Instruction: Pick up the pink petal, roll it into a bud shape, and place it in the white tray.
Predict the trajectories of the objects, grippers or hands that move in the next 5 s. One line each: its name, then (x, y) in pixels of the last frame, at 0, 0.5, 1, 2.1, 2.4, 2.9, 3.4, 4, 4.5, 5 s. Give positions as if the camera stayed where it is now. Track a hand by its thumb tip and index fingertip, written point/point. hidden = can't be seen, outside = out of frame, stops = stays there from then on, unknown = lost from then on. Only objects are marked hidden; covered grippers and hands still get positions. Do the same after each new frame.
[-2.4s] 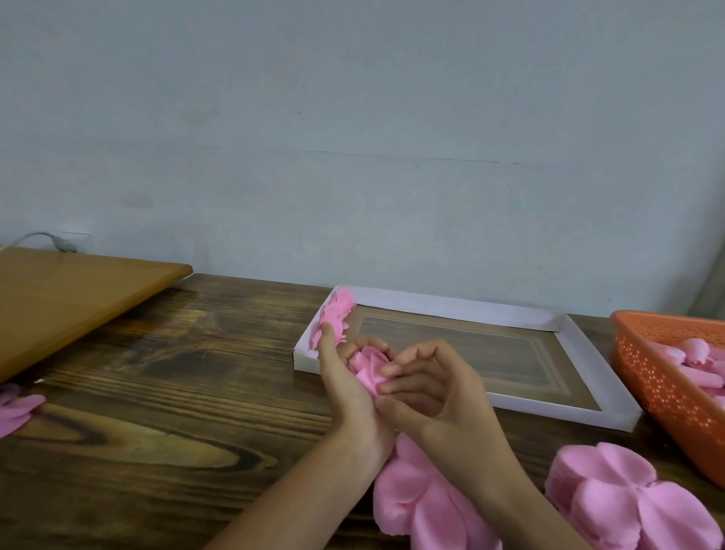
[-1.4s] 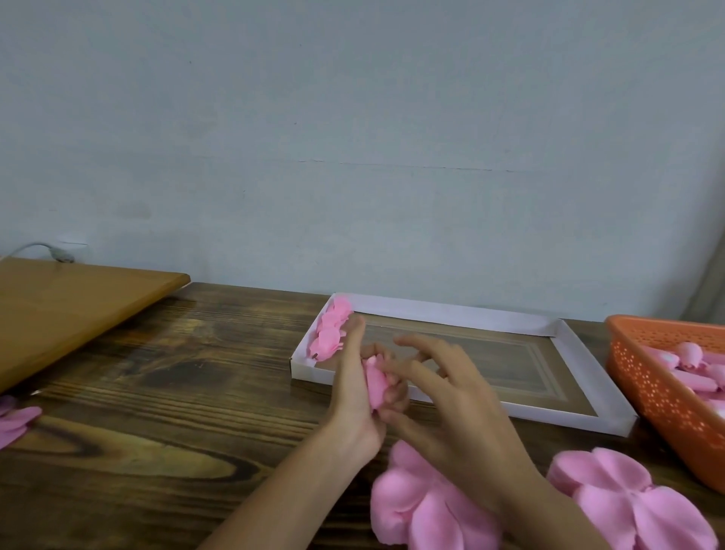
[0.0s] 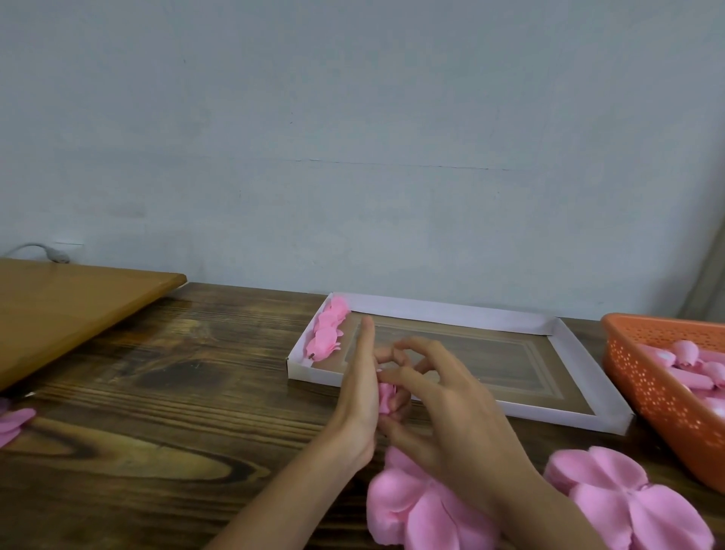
pink rolled flower bud: (385, 395) (377, 380) (403, 354) (387, 369) (386, 383) (389, 376) (366, 356) (385, 369) (377, 373) (389, 377)
left hand: (373, 315)/(405, 374) (344, 321)/(377, 361) (405, 315)/(431, 316) (415, 317)/(439, 350) (420, 326)/(424, 367) (418, 330)/(417, 371) (404, 340)/(392, 375) (424, 355)/(403, 385) (395, 324)/(397, 354) (414, 328)/(427, 368)
right hand: (378, 424)/(372, 379) (376, 407)/(391, 382) (398, 369)/(409, 357) (386, 385)/(389, 365) (388, 378)/(380, 394) (382, 394)/(384, 370) (445, 356)/(448, 379) (398, 391)/(386, 373) (393, 388)/(400, 351) (393, 382)/(388, 386)

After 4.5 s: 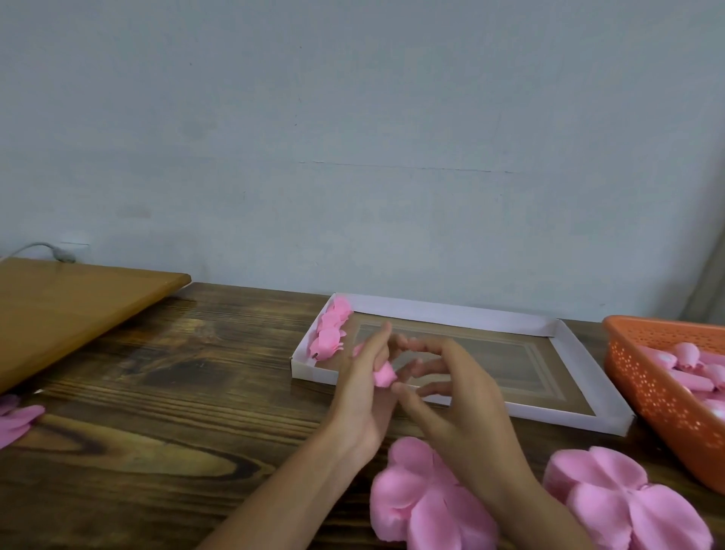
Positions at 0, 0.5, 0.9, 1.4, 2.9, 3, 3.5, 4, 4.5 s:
pink rolled flower bud: (381, 372) (392, 376) (394, 379) (367, 364) (364, 368) (365, 368) (364, 367) (380, 363) (393, 373)
pink five-lobed petal sheet: (431, 488) (431, 488) (431, 488) (431, 488) (427, 473) (422, 456) (436, 388) (429, 385) (419, 388)
left hand: (398, 324)/(400, 354) (417, 329)/(429, 368) (413, 325)/(422, 366) (379, 320)/(384, 327) (379, 324)/(376, 347) (380, 323)/(372, 350) (378, 321)/(376, 348) (391, 315)/(391, 320) (415, 324)/(424, 329)
right hand: (397, 388)/(404, 351) (396, 381)/(391, 385) (398, 377)/(389, 387) (415, 460)/(418, 448) (402, 431)/(412, 439) (405, 409)/(421, 439) (435, 347)/(421, 375) (438, 360)/(436, 389) (422, 356)/(416, 376)

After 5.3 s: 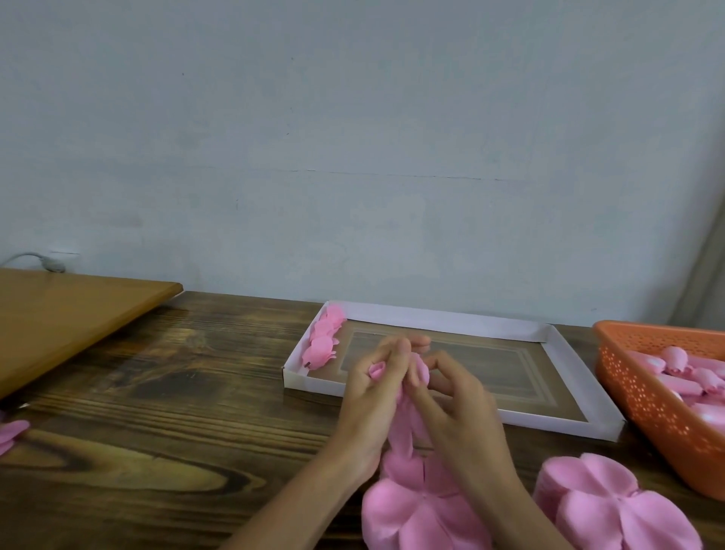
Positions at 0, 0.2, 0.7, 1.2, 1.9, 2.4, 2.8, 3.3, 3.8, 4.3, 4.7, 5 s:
pink rolled flower bud: (378, 371) (381, 370) (388, 372) (402, 378) (431, 350) (405, 378) (408, 376) (437, 349) (430, 354) (407, 363) (391, 359) (372, 356)
pink five-lobed petal sheet: (407, 408) (408, 410) (411, 415) (405, 423) (404, 377) (401, 397) (400, 396) (418, 380) (423, 381) (413, 412) (421, 393) (439, 386)
left hand: (407, 338)/(424, 363) (407, 338)/(424, 332) (408, 341)/(428, 326) (390, 328)/(412, 320) (402, 349)/(401, 352) (406, 353)/(403, 355) (407, 339)/(412, 353) (397, 338)/(401, 325) (420, 354)/(401, 312) (429, 354)/(432, 347) (406, 340)/(429, 346) (390, 338)/(396, 334)
right hand: (405, 373)/(399, 377) (407, 371)/(400, 385) (412, 374)/(401, 375) (390, 390)/(385, 365) (427, 366)/(427, 351) (404, 390)/(405, 371) (405, 391)/(406, 365) (435, 364)/(430, 346) (423, 366)/(428, 348) (407, 381)/(414, 362) (435, 363)/(431, 368) (460, 360)/(457, 367)

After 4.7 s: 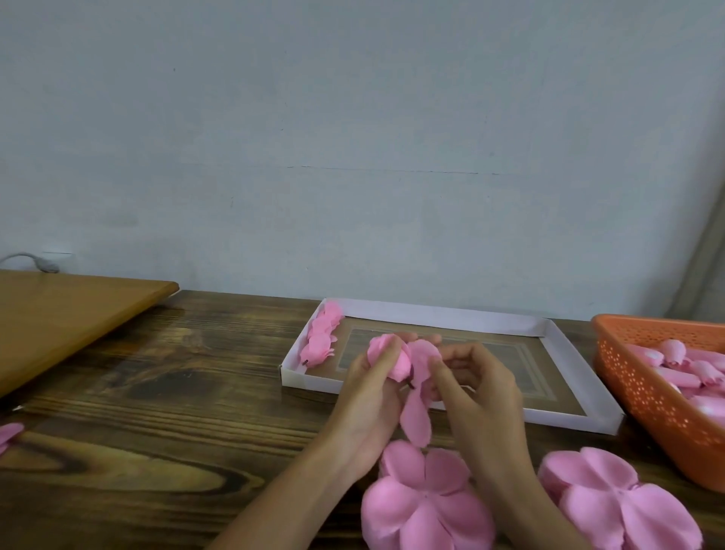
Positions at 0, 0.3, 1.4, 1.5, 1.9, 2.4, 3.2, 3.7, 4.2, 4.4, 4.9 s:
pink rolled flower bud: (389, 356) (369, 353) (391, 362) (390, 368) (390, 373) (377, 375) (372, 366) (346, 355) (370, 359) stops
pink five-lobed petal sheet: (419, 390) (438, 383) (432, 392) (430, 395) (423, 396) (460, 414) (441, 388) (434, 384) (413, 395) (415, 395) (410, 387)
left hand: (403, 337)/(426, 342) (387, 335)/(393, 331) (389, 318)/(404, 356) (393, 319)/(405, 362) (396, 321)/(410, 345) (385, 321)/(383, 365) (424, 377)/(396, 395) (386, 327)/(372, 368) (401, 320)/(395, 382) (401, 318)/(427, 338) (403, 323)/(427, 344)
right hand: (433, 359)/(429, 365) (458, 356)/(455, 363) (384, 380)/(401, 355) (386, 380)/(394, 368) (382, 385)/(385, 372) (458, 359)/(435, 353) (440, 349)/(447, 344) (436, 368)/(441, 369) (412, 375)/(404, 377) (415, 371)/(403, 371) (418, 356)/(398, 377)

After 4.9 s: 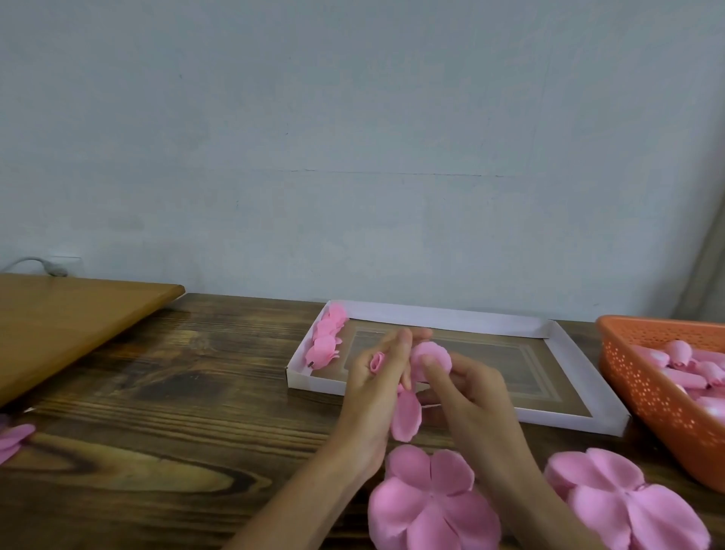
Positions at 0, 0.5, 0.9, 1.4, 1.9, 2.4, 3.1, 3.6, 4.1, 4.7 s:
pink rolled flower bud: (378, 363) (388, 368) (384, 366) (401, 378) (439, 346) (430, 353) (421, 364) (422, 360) (445, 343) (454, 343)
pink five-lobed petal sheet: (416, 388) (423, 406) (416, 407) (411, 424) (425, 386) (420, 389) (416, 388) (414, 396) (421, 374) (424, 371)
left hand: (409, 325)/(432, 345) (417, 328)/(422, 389) (403, 324)/(430, 338) (378, 322)/(425, 341) (417, 355)/(408, 341) (413, 352)/(395, 320) (405, 340)/(403, 341) (401, 334)/(407, 334) (402, 332)/(408, 318) (401, 348)/(404, 355)
right hand: (423, 358)/(404, 378) (421, 367)/(410, 369) (408, 368)/(394, 360) (392, 395)/(390, 359) (437, 355)/(443, 326) (425, 370)/(430, 335) (422, 382)/(421, 354) (419, 377)/(425, 342) (439, 356)/(440, 329) (453, 347)/(463, 312)

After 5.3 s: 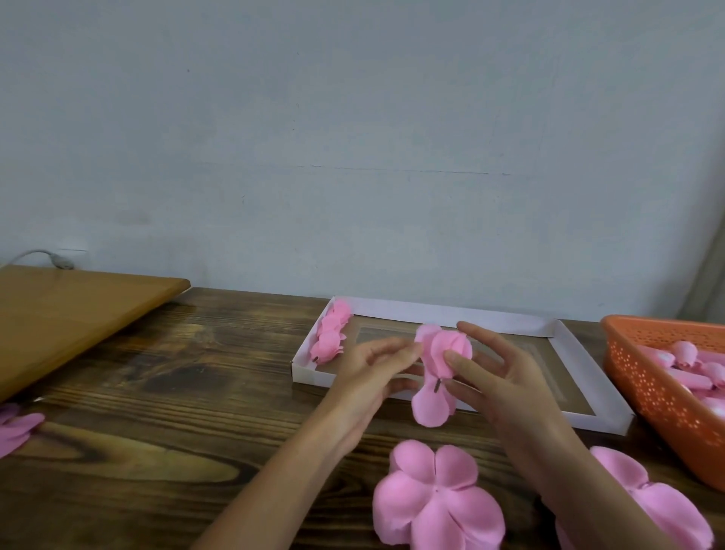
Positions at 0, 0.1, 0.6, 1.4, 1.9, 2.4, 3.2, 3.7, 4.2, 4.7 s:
pink rolled flower bud: (450, 352) (444, 356) (452, 356) (443, 360) (448, 352) (446, 361) (446, 364) (450, 365) (444, 372) (439, 371)
pink five-lobed petal sheet: (429, 383) (427, 387) (417, 373) (403, 381) (414, 369) (414, 376) (418, 376) (416, 380) (411, 384) (410, 395)
left hand: (421, 343)/(426, 347) (424, 349)/(426, 346) (411, 344)/(414, 345) (413, 340)/(410, 343) (422, 363)/(422, 351) (423, 372)/(420, 360) (425, 360)/(424, 365) (404, 367)/(418, 358) (414, 346)/(427, 348) (421, 350)/(435, 354)
right hand: (448, 355)/(456, 324) (445, 360)/(448, 331) (451, 355)/(441, 343) (432, 372)/(433, 359) (443, 360)/(445, 350) (429, 380)/(436, 358) (429, 380)/(434, 360) (431, 382)/(446, 364) (423, 394)/(435, 356) (420, 392)/(436, 364)

